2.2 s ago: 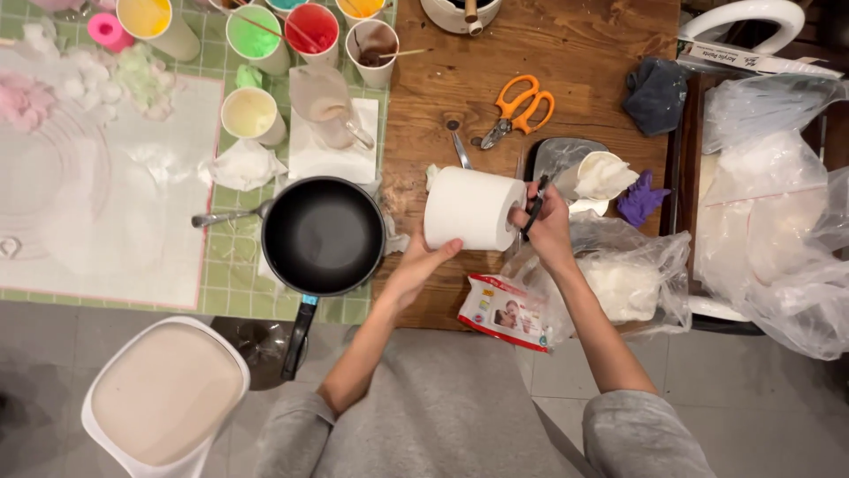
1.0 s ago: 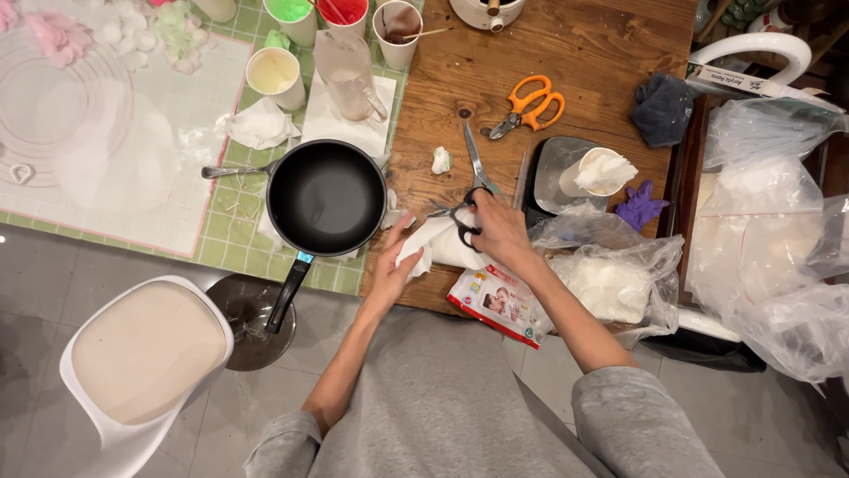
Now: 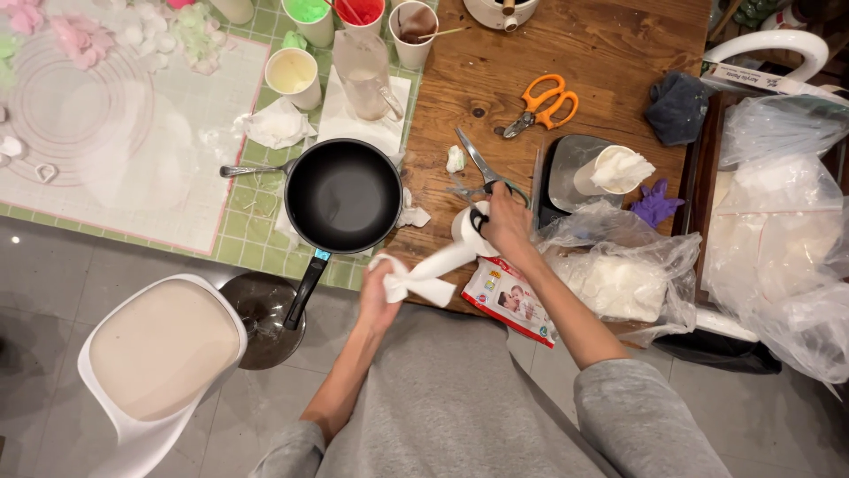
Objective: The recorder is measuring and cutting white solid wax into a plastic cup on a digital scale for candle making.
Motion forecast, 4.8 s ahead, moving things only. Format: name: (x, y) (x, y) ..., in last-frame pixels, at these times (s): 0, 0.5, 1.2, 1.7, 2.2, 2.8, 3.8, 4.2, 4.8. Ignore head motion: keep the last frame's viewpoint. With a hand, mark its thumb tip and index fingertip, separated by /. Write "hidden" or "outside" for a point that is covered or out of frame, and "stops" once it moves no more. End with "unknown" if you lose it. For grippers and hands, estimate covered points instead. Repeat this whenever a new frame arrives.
white toilet paper roll: (474, 231) (489, 247) stops
black-handled scissors: (478, 206) (515, 209) (485, 236) (481, 244) (477, 247) (504, 205) (472, 219) (499, 206) (471, 226)
torn piece of toilet paper: (414, 281) (437, 211) (469, 221) (460, 224) (449, 218) (441, 197) (453, 238) (409, 198) (459, 195)
left hand: (394, 265)/(393, 261) (412, 207)/(411, 186) (474, 221)/(478, 217) (469, 225)/(473, 212) (454, 220)/(457, 203) (444, 193)/(440, 185) (467, 225)/(466, 225) (383, 189)/(387, 185) (454, 199)/(438, 188)
right hand: (479, 221)/(494, 196) (546, 206)/(495, 241) (524, 227)/(471, 267) (520, 238)/(471, 275) (512, 251)/(469, 282) (527, 220)/(481, 229) (459, 253)/(495, 212) (477, 227)/(523, 196) (457, 229)/(485, 207)

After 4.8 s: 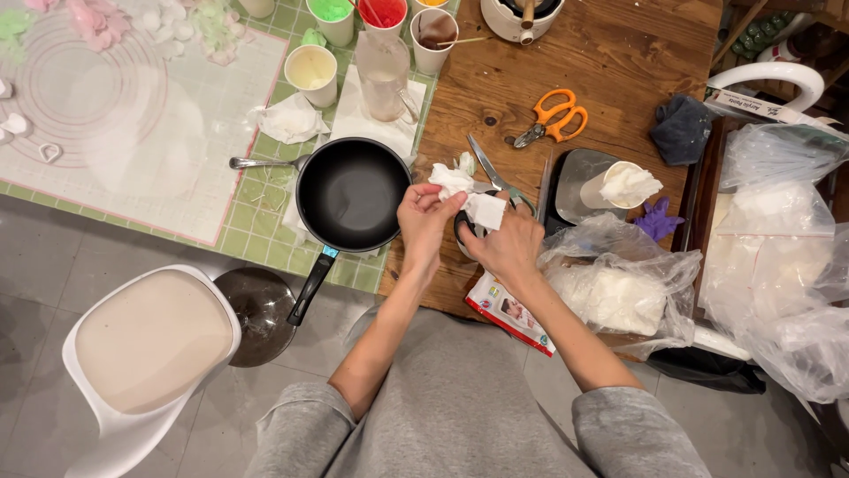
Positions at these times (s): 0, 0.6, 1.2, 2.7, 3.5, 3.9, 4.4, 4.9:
black-handled scissors: (475, 223) (457, 214) (514, 208) (511, 239) (527, 279) (517, 207) (508, 199) (506, 199)
torn piece of toilet paper: (464, 193) (439, 183) (377, 143) (501, 233) (432, 179) (459, 195) (478, 209) (476, 213)
left hand: (460, 195)/(444, 185) (434, 182)/(413, 183) (355, 139)/(325, 135) (503, 223)/(501, 215) (422, 167)/(421, 158) (442, 194)/(440, 168) (489, 216)/(492, 193) (482, 196)/(483, 195)
right hand: (461, 225)/(490, 205) (446, 231)/(483, 208) (491, 230)/(506, 221) (525, 266)/(485, 258) (588, 293)/(497, 300) (497, 242)/(545, 188) (495, 229)/(535, 189) (501, 233)/(536, 187)

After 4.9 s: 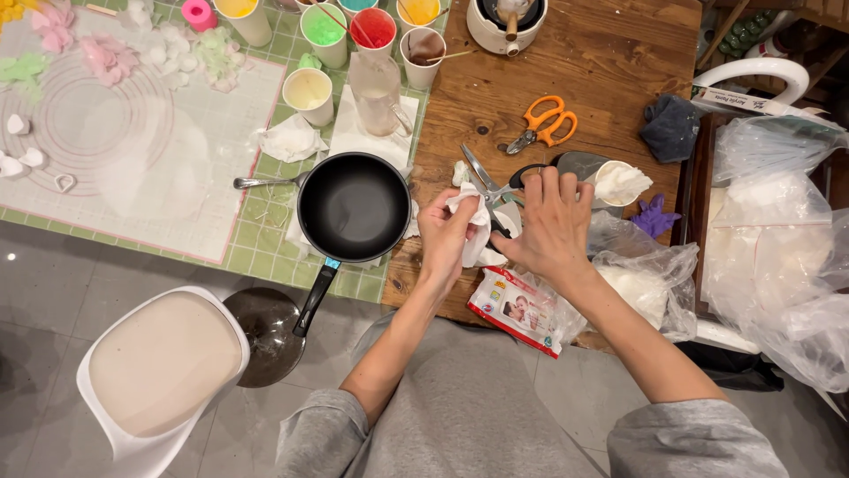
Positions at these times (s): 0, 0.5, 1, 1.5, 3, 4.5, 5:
black-handled scissors: (499, 200) (559, 197) (543, 204) (524, 214) (518, 225) (524, 211) (513, 241)
torn piece of toilet paper: (471, 216) (406, 200) (500, 211) (485, 205) (440, 182) (453, 210) (499, 222)
left hand: (476, 199)/(477, 198) (406, 178)/(414, 175) (495, 221)/(500, 192) (473, 208)/(482, 194) (437, 151)/(437, 137) (452, 207)/(451, 198) (496, 222)/(501, 218)
right hand: (496, 234)/(527, 187) (529, 222)/(566, 190) (597, 198)/(500, 234) (578, 203)/(496, 251) (562, 225)/(502, 267) (502, 239)/(552, 191) (551, 229)/(486, 261)

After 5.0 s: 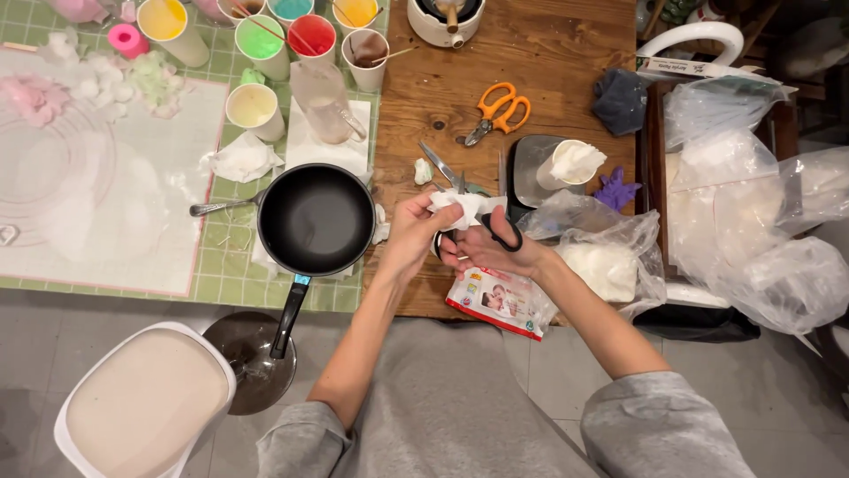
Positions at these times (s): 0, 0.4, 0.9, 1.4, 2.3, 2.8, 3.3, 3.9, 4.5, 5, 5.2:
black-handled scissors: (474, 226) (470, 228) (451, 226) (460, 182) (451, 197) (445, 202) (439, 196) (432, 189) stops
torn piece of toilet paper: (458, 208) (451, 211) (417, 207) (319, 220) (416, 202) (393, 195) (456, 185) (357, 159) (345, 116) stops
small crumpled white tissue: (381, 227) (381, 227) (381, 227) (381, 227) (388, 202) (410, 206) (383, 179) stops
plastic bag of white wax: (600, 267) (600, 267) (600, 267) (600, 267) (600, 267) (600, 267) (600, 267) (600, 267) (621, 266) (650, 269) (631, 266)
left hand: (454, 209)/(460, 204) (453, 210)/(456, 204) (411, 205)/(415, 193) (315, 221)/(301, 212) (416, 220)/(417, 210) (396, 200)/(391, 193) (464, 202)/(467, 186) (386, 161)/(373, 158) (509, 238)/(508, 225) (520, 237)/(510, 235) (495, 266)/(486, 266)
right hand: (506, 209)/(450, 249) (519, 220)/(453, 267) (489, 223)/(444, 270) (458, 196)/(475, 188) (465, 196)/(462, 188) (465, 187)/(464, 187) (510, 172)/(461, 177) (606, 200)/(597, 189) (611, 313)/(665, 290) (617, 268)/(648, 237) (588, 281)/(589, 269)

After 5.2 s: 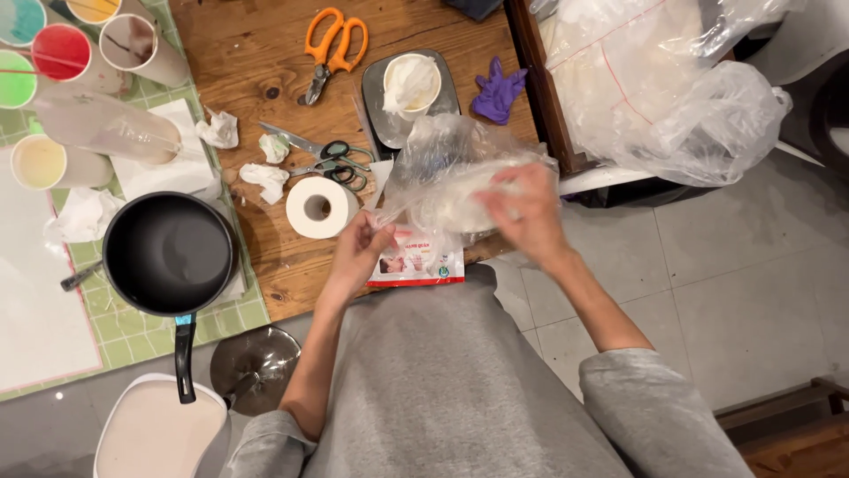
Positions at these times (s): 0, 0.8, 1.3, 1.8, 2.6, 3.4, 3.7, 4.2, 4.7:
plastic bag of white wax: (464, 190) (463, 194) (450, 209) (475, 214) (552, 120) (626, 113) (622, 107) (616, 97) (555, 128)
left hand: (390, 225)/(383, 228) (410, 263)/(407, 264) (411, 314)/(421, 299) (474, 208)/(473, 204) (572, 97)/(563, 62) (524, 95)/(523, 99) (530, 115)/(498, 102) (561, 132)/(553, 116) (452, 201)/(447, 199)
right hand: (487, 206)/(477, 195) (456, 200)/(454, 183) (502, 281)/(520, 252) (545, 233)/(546, 235) (580, 46)/(579, 33) (541, 143)/(534, 126) (550, 128)/(565, 119) (559, 113)/(558, 117) (559, 107)/(572, 111)

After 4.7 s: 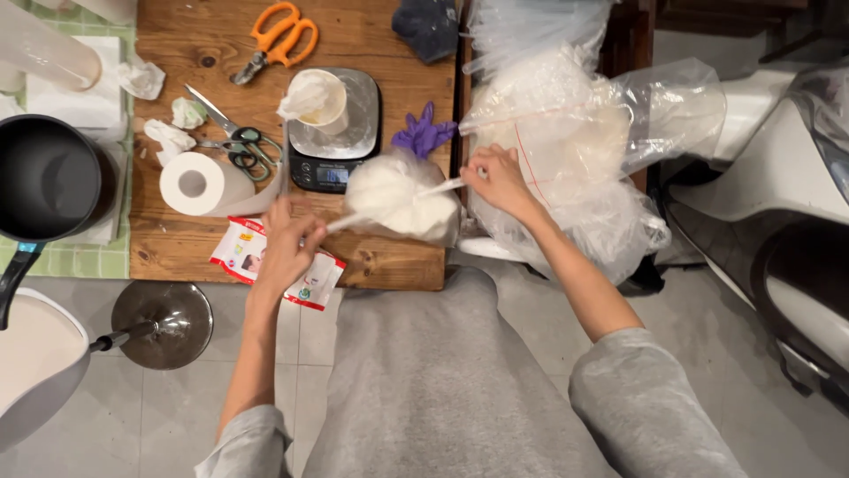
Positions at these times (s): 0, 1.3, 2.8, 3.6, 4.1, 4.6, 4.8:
plastic bag of white wax: (402, 199) (392, 230) (381, 186) (408, 191) (421, 196) (414, 189) (416, 200)
empty clear zip bag: (657, 113) (657, 113) (647, 98) (543, 142) (546, 113) (512, 69) (541, 72)
left hand: (328, 232)/(325, 228) (369, 242)/(360, 216) (306, 210)/(343, 180) (368, 208)/(380, 188) (400, 222)/(389, 183) (422, 219)/(392, 179) (406, 210)/(395, 182)
right hand: (463, 171)/(476, 177) (519, 188)/(536, 159) (588, 103)/(641, 26) (479, 162)/(471, 134) (468, 169)/(469, 147) (432, 173)/(428, 153) (418, 185)/(414, 153)

